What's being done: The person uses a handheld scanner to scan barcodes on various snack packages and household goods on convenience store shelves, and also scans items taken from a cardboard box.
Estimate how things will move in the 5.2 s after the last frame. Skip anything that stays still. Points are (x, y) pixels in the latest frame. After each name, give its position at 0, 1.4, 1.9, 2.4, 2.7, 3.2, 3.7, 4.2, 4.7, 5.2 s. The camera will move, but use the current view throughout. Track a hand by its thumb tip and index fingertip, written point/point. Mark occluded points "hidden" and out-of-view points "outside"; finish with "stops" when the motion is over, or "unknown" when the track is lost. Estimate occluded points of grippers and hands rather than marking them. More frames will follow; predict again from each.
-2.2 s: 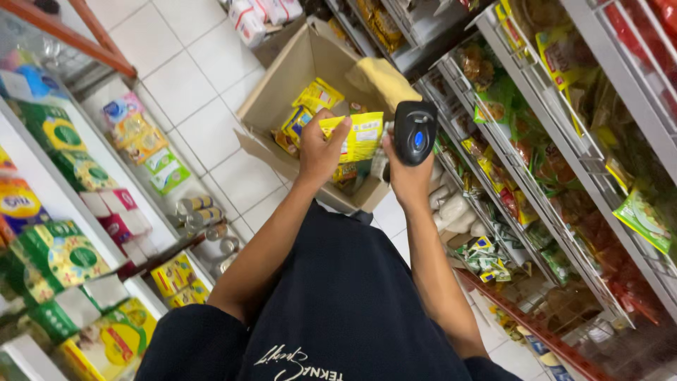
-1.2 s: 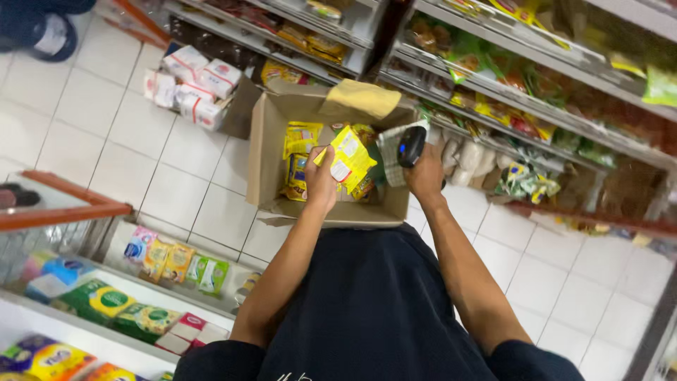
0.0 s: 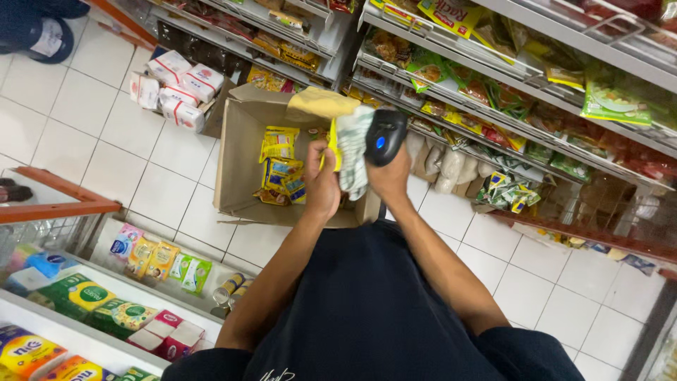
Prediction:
black handheld barcode scanner: (385, 137) (364, 157) (365, 149) (380, 146) (373, 152) (430, 144) (540, 162) (674, 133) outside outside
green and white checked cloth: (353, 150) (340, 178) (355, 160) (358, 157) (378, 172) stops
yellow Sasa seasoning flour packet: (333, 145) (306, 183) (312, 195) (311, 155) (350, 165) (373, 171) (451, 158) (638, 9) outside outside
left hand: (330, 153)/(329, 146) (280, 145)/(291, 148) (292, 161)/(303, 165) (295, 144)/(300, 150) (333, 179)/(334, 180) (356, 160)/(360, 148) (428, 183)/(431, 154) (598, 51)/(604, 7) outside outside
right hand: (364, 149)/(378, 136) (362, 174)/(367, 152) (363, 168)/(373, 145) (364, 163)/(376, 157) (372, 151)/(359, 153) (388, 168)/(401, 143) (476, 163)/(498, 145) (597, 112)/(650, 93) outside outside

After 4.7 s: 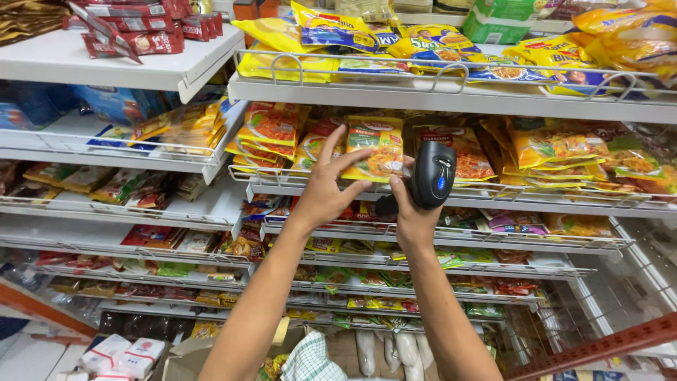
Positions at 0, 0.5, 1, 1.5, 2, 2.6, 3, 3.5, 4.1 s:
black handheld barcode scanner: (434, 174) (418, 163) (405, 163) (316, 264) (250, 346) (258, 374) (255, 369) (258, 376) (260, 367)
yellow Sasa seasoning flour packet: (373, 149) (373, 131) (367, 130) (367, 130) hidden hidden hidden hidden hidden
yellow Sasa seasoning flour packet: hidden hidden hidden hidden hidden (279, 364) (279, 364) (279, 364) (275, 379)
left hand: (367, 184)/(367, 155) (361, 148)/(359, 132) (355, 144)/(350, 137) (270, 269)/(268, 264) outside outside outside (275, 375)/(276, 373) outside
right hand: (394, 181)/(411, 164) (387, 170)/(398, 156) (380, 173)/(408, 154) (288, 272)/(288, 256) (238, 365)/(242, 356) outside outside outside outside/(257, 379)

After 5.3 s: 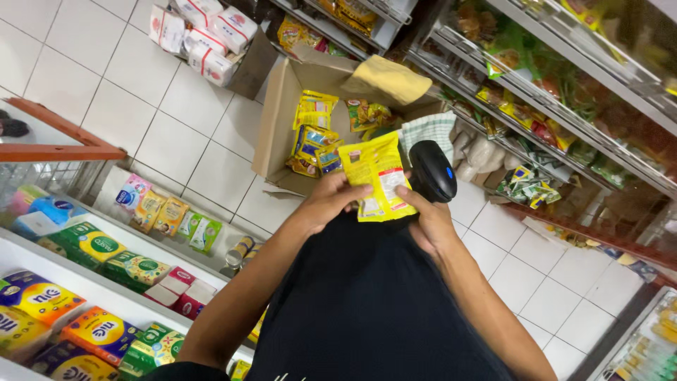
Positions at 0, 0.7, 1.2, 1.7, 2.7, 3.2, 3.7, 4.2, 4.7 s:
black handheld barcode scanner: (432, 170) (525, 177) (530, 168) (527, 164) (503, 174) (474, 187) (470, 152) (434, 137) (458, 148)
green and white checked cloth: (428, 131) (428, 131) (428, 131) (428, 131) (428, 131) (428, 131) (428, 131) (405, 142) (416, 166)
yellow Sasa seasoning flour packet: (377, 177) (426, 149) (438, 150) (450, 198) (419, 153) (410, 147) (416, 172) (371, 159) (380, 147)
left hand: (370, 190)/(375, 185) (442, 180)/(435, 156) (445, 173)/(436, 151) (455, 186)/(444, 142) (429, 148)/(426, 140) (416, 143)/(416, 137) (395, 139)/(403, 134) (362, 156)/(366, 149) (381, 150)/(385, 144)
right hand: (399, 192)/(404, 175) (475, 196)/(488, 179) (476, 191)/(497, 170) (487, 207)/(498, 179) (473, 195)/(478, 190) (454, 216)/(457, 202) (443, 176)/(447, 162) (422, 155)/(436, 143) (430, 171)/(438, 157)

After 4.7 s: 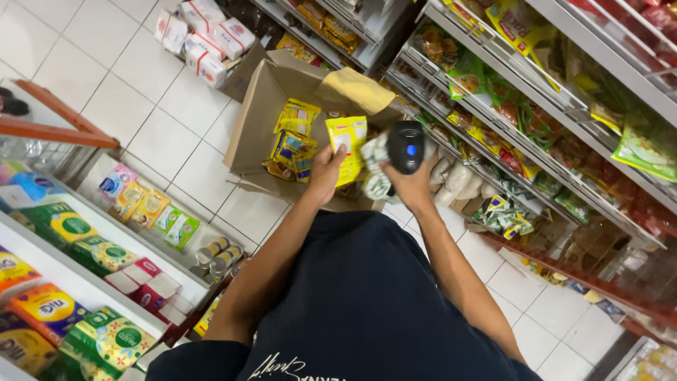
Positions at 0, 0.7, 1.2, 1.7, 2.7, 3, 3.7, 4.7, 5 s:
black handheld barcode scanner: (406, 146) (400, 147) (399, 148) (453, 136) (457, 145) (478, 143) (518, 166) outside outside
green and white checked cloth: (377, 166) (387, 165) (411, 164) (420, 140) (674, 306) stops
yellow Sasa seasoning flour packet: (346, 148) (356, 141) (361, 153) (352, 154) (402, 166) (411, 157) (448, 158) outside outside
left hand: (344, 148)/(350, 145) (340, 137)/(348, 127) (354, 140)/(369, 141) (341, 144)/(360, 144) (387, 176)/(410, 173) (379, 160)/(387, 127) (434, 143)/(444, 140) outside outside
right hand: (381, 166)/(389, 154) (379, 166)/(387, 157) (374, 170)/(381, 147) (426, 151)/(431, 147) (424, 162)/(434, 150) (436, 161)/(451, 146) (471, 165)/(492, 151) outside outside

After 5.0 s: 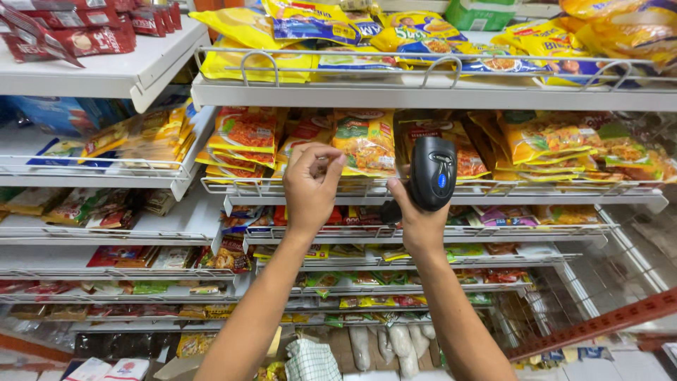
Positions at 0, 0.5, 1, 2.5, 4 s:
black handheld barcode scanner: (433, 173) (434, 156) (407, 161) (287, 353) (295, 363)
yellow packet with green label: (260, 336) (260, 336) (260, 336) (260, 336) (273, 350)
left hand: (342, 157)/(337, 152) (360, 159)/(359, 146) (357, 157)/(356, 142) outside (276, 360)/(274, 359)
right hand: (392, 182)/(408, 168) (399, 165)/(407, 159) (381, 172)/(398, 159) (278, 371)/(287, 365) (283, 377)/(292, 377)

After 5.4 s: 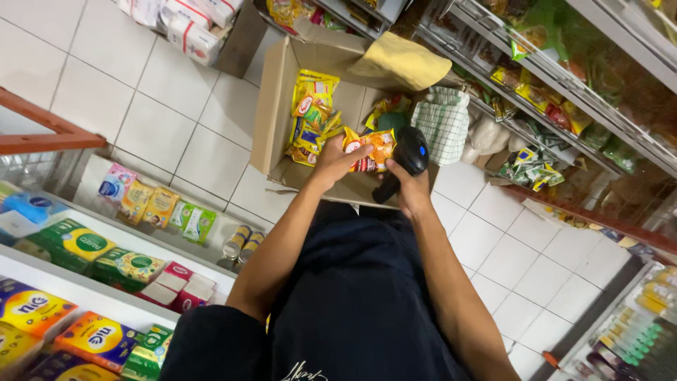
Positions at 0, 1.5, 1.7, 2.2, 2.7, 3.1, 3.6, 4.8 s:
black handheld barcode scanner: (409, 152) (523, 162) (480, 171) (494, 165) (518, 165) (503, 175) (501, 178) (533, 161)
yellow and orange Sasa packet: (369, 150) (466, 174) (446, 186) (434, 177) (453, 182) (432, 165) (434, 162) (462, 202)
left hand: (370, 148)/(364, 144) (427, 163)/(413, 144) (436, 172)/(449, 156) (419, 198)/(419, 154) (445, 217)/(456, 184) (450, 203)/(434, 162) (440, 189)/(426, 154) (462, 185)/(451, 183)
right hand: (388, 163)/(395, 150) (486, 177)/(500, 155) (452, 202)/(456, 182) (466, 185)/(471, 160) (480, 188)/(489, 162) (463, 194)/(474, 178) (459, 194)/(475, 174) (493, 191)/(507, 163)

